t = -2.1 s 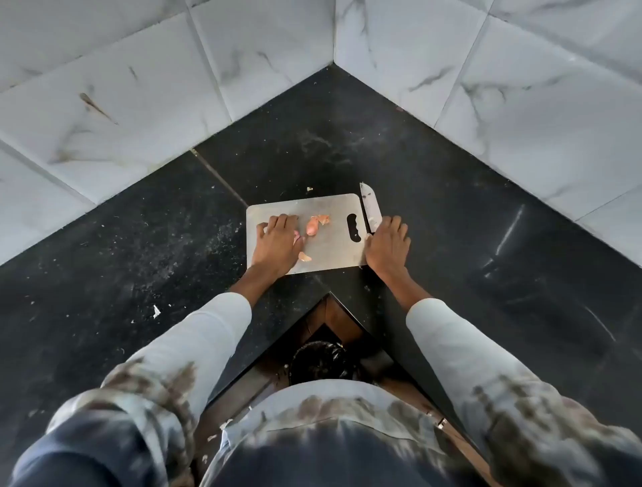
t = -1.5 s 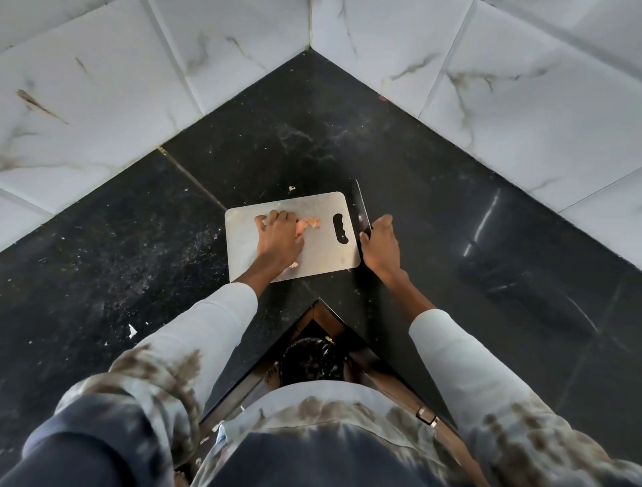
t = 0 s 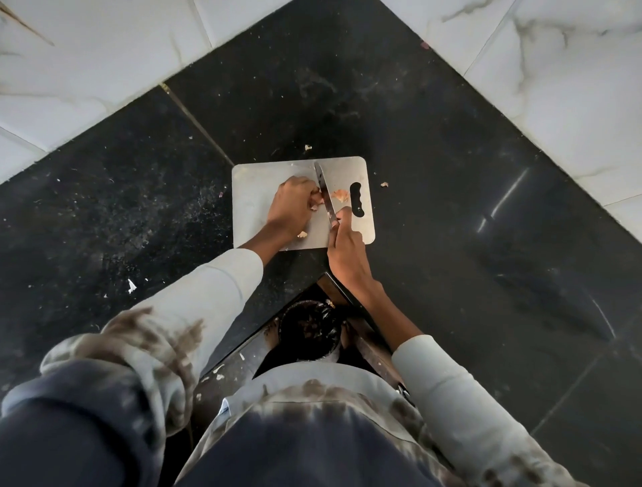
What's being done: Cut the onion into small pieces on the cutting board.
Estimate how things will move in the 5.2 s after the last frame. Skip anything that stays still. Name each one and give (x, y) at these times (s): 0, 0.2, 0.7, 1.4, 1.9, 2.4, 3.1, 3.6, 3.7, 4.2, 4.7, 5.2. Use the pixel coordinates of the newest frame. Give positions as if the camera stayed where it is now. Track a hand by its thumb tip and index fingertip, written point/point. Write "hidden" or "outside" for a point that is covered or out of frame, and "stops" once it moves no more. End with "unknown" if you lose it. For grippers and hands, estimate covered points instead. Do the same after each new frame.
kitchen knife with black handle: (327, 198) (325, 194) (324, 195) (327, 217) (338, 194) (342, 190) (325, 192) (319, 191) (320, 191) (318, 194) (318, 193) (314, 187)
left hand: (310, 198)/(317, 204) (308, 198)/(315, 202) (308, 198)/(315, 201) (304, 201)/(310, 200) (332, 195)/(306, 179) (323, 207)/(328, 189) (314, 197)/(314, 191) (310, 197)/(311, 191) (310, 197)/(311, 192) (306, 194)/(310, 189) (304, 191)/(307, 193) (301, 198)/(309, 199)
right hand: (337, 227)/(337, 217) (336, 225)/(333, 217) (333, 221)/(333, 211) (335, 249)/(337, 236) (348, 219)/(353, 215) (350, 215)/(353, 213) (332, 219)/(343, 198) (325, 222)/(336, 198) (325, 223)/(335, 199) (325, 222)/(330, 203) (327, 222)/(335, 205) (321, 215)/(329, 193)

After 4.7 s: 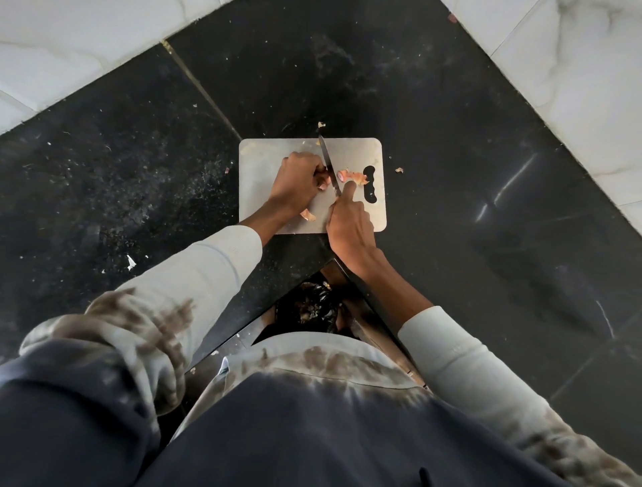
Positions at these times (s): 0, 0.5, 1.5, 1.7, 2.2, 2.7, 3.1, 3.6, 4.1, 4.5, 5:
kitchen knife with black handle: (332, 175) (328, 168) (332, 182) (336, 183) (348, 155) (332, 152) (334, 144) (317, 150) (311, 166) (304, 171) (302, 171)
small pink onion: hidden hidden hidden hidden hidden hidden hidden (292, 192) (293, 184) (291, 185) (291, 179)
left hand: (317, 171)/(320, 175) (313, 179)/(321, 181) (317, 180)/(321, 176) (316, 179)/(320, 177) (321, 181)/(322, 168) (320, 179)/(323, 168) (317, 175)/(311, 153) (302, 210)/(301, 183) (295, 194)/(293, 175) (297, 195)/(290, 174) (291, 189)/(287, 173)
right hand: (340, 206)/(348, 189) (333, 199)/(342, 175) (339, 212)/(350, 188) (345, 212)/(352, 196) (343, 188)/(358, 168) (333, 182)/(340, 167) (330, 179)/(343, 158) (320, 183)/(327, 170) (321, 193)/(328, 178) (309, 200)/(322, 179) (311, 197)/(319, 181)

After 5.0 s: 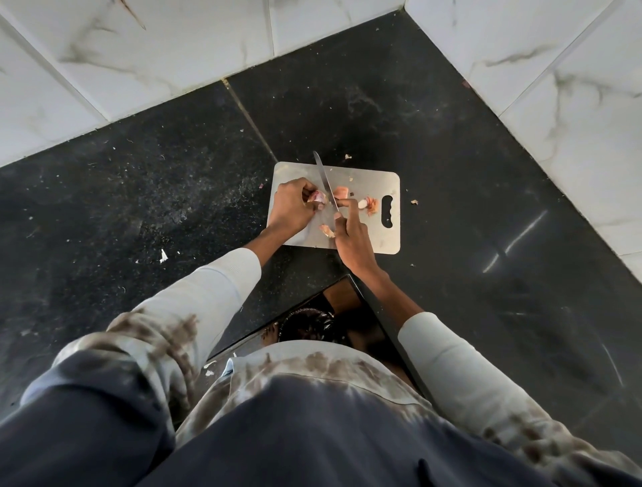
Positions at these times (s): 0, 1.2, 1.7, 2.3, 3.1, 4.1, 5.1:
kitchen knife with black handle: (329, 191) (322, 196) (319, 194) (321, 195) (329, 215) (340, 205) (323, 199)
right hand: (334, 215)/(343, 202) (327, 223)/(335, 202) (327, 213)/(327, 199) (331, 219)/(343, 186) (338, 237)/(339, 227) (349, 229)/(349, 225) (331, 226)/(334, 211)

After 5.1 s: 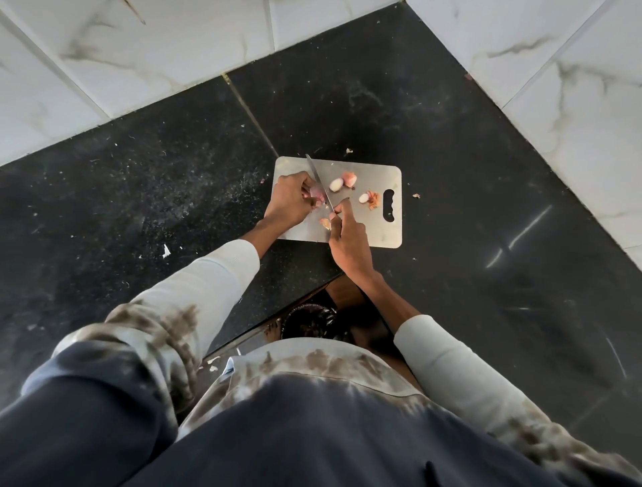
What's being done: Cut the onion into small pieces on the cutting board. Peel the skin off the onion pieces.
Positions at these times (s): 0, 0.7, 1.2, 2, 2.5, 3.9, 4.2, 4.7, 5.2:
kitchen knife with black handle: (324, 193) (321, 186) (322, 179) (332, 209) (331, 221) (398, 191) (408, 187) (394, 181) (394, 181)
small pink onion: (316, 195) (317, 193) (317, 194) (315, 192) (314, 193) (316, 192) (317, 191) (310, 184) (300, 178)
left hand: (314, 205)/(313, 190) (318, 198)/(314, 193) (314, 199)/(313, 193) (312, 201)/(313, 191) (314, 202)/(313, 191) (320, 199)/(313, 185) (317, 200)/(313, 185) (303, 192)/(306, 181) (303, 183)/(296, 171)
right hand: (333, 220)/(335, 205) (330, 216)/(331, 202) (329, 204)/(331, 188) (339, 239)/(340, 232) (340, 245)/(341, 240) (392, 216)/(404, 211) (393, 218)/(405, 208) (375, 194)/(380, 184) (349, 184)/(350, 169)

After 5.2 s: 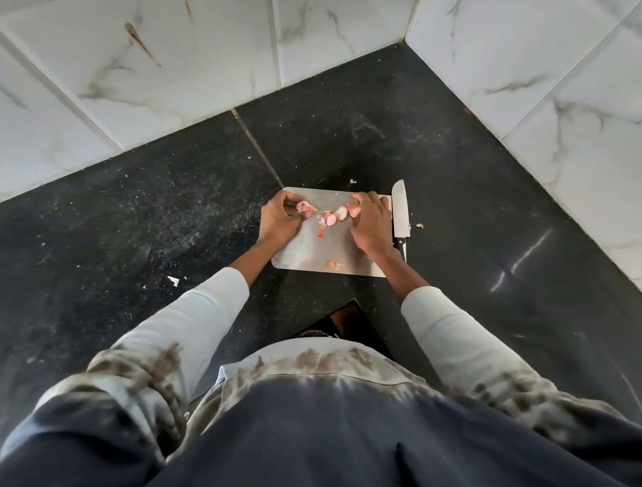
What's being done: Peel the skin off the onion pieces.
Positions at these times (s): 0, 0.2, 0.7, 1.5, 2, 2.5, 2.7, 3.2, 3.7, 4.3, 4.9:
small onion with orange skin: (354, 209) (354, 209) (321, 195) (310, 199) stops
small pink onion: (305, 209) (305, 211) (295, 209) (296, 210) (296, 210) (309, 212) (315, 213) (318, 218) (326, 221) (331, 231) (337, 223)
left hand: (308, 213)/(301, 202) (306, 218)/(300, 205) (287, 216)/(293, 200) (303, 222)/(298, 199) (303, 218)/(296, 194) (316, 219)/(312, 196) (324, 220)/(313, 197) (324, 228)/(314, 202) (329, 226)/(324, 206) (339, 230)/(331, 214) (345, 223)/(338, 207)
right hand: (353, 214)/(354, 199) (350, 216)/(353, 202) (315, 200)/(321, 189) (346, 231)/(349, 229) (334, 221)/(337, 213) (314, 214)/(320, 210) (318, 217)/(324, 213) (322, 219)/(330, 221) (342, 221)/(344, 221) (359, 236)/(364, 229) (366, 223)/(365, 217)

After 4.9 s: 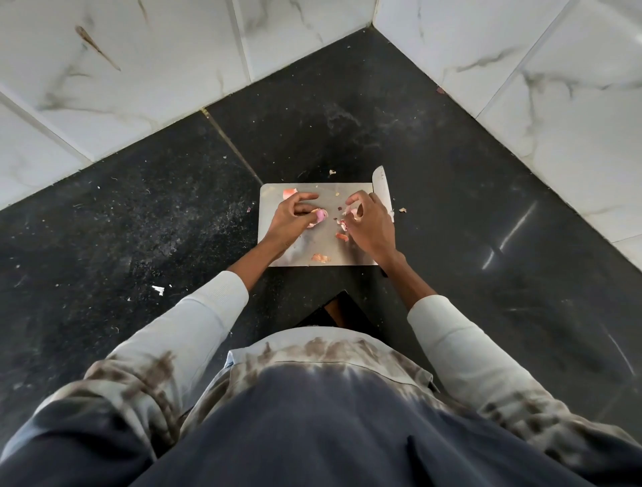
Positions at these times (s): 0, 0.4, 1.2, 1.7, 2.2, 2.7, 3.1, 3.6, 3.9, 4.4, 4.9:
small pink onion: (319, 215) (322, 211) (321, 207) (321, 205) (320, 207) (324, 205) (318, 204) (317, 201) (315, 197) (321, 202) (321, 202)
left hand: (327, 214)/(319, 199) (329, 209)/(321, 194) (330, 212)/(319, 200) (320, 217)/(319, 197) (315, 209)/(318, 195) (324, 212)/(325, 195) (329, 209)/(318, 194) (310, 209)/(315, 194) (305, 202)/(312, 190) (325, 212)/(317, 192) (334, 209)/(321, 186)
right hand: (348, 212)/(346, 206) (350, 212)/(342, 209) (327, 203)/(334, 204) (338, 203)/(340, 202) (341, 205)/(340, 200) (335, 203)/(336, 203) (332, 203)/(332, 205) (339, 202)/(339, 205) (344, 205)/(346, 206) (344, 211)/(343, 207) (337, 197)/(336, 204)

